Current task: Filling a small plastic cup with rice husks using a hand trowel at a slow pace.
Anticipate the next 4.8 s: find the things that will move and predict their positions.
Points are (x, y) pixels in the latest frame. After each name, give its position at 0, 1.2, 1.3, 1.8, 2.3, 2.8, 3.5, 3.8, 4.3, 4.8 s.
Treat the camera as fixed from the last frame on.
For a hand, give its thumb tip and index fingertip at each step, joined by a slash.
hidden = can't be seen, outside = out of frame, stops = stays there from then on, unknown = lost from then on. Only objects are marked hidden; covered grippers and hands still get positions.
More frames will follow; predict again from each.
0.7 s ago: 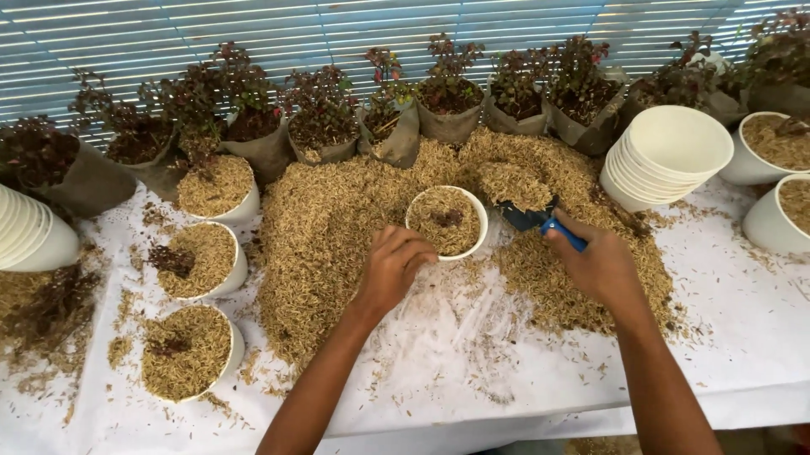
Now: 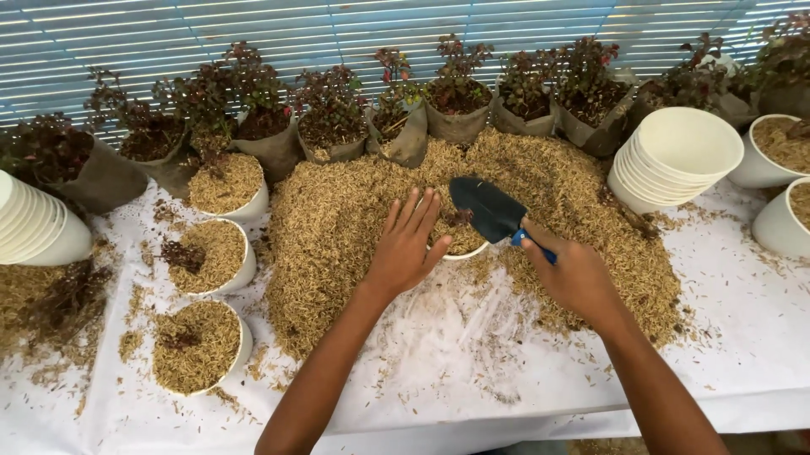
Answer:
hand trowel with dark blade and blue handle: (497, 217) (510, 244) (515, 248) (556, 252) (510, 222) (515, 207) (527, 199) (504, 224) (507, 223) (549, 248)
left hand: (453, 238)/(440, 197) (462, 242)/(445, 190) (463, 243)/(447, 192) (430, 253)/(427, 211) (442, 259)/(436, 249) (476, 266)/(463, 255) (466, 267)/(438, 197) (470, 266)/(436, 199) (475, 265)/(443, 185) (470, 276)/(453, 193)
right hand: (527, 247)/(522, 227) (539, 276)/(533, 259) (545, 283)/(537, 264) (582, 286)/(576, 262) (520, 238)/(515, 232) (528, 232)/(531, 220) (549, 242)/(550, 212) (533, 256)/(529, 237) (537, 249)/(531, 230) (572, 282)/(564, 262)

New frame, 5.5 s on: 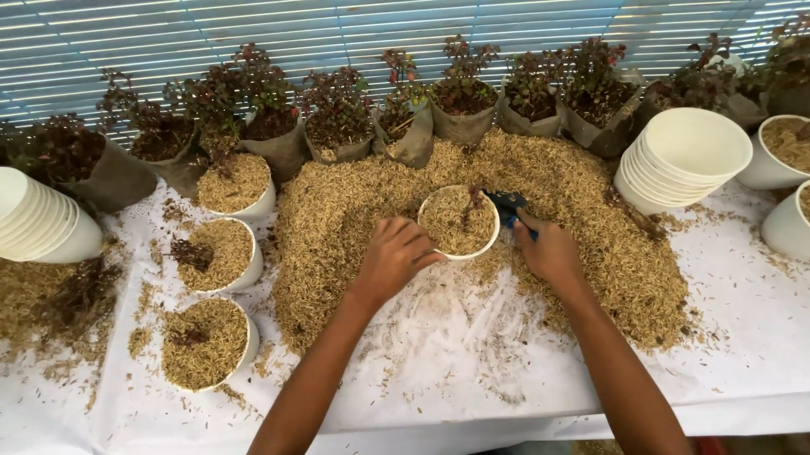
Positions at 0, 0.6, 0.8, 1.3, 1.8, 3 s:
hand trowel with dark blade and blue handle: (508, 207) (535, 209) (513, 211) (509, 223) (505, 227) (544, 215)
left hand: (445, 259)/(433, 251) (469, 259)/(437, 197) (471, 259)/(439, 200) (472, 258)/(443, 199) (472, 259)/(443, 200) (455, 259)/(452, 257)
right hand: (518, 226)/(516, 215) (557, 250)/(558, 223) (535, 249)/(531, 226) (534, 259)/(528, 238) (529, 263)/(521, 243) (470, 233)/(475, 234)

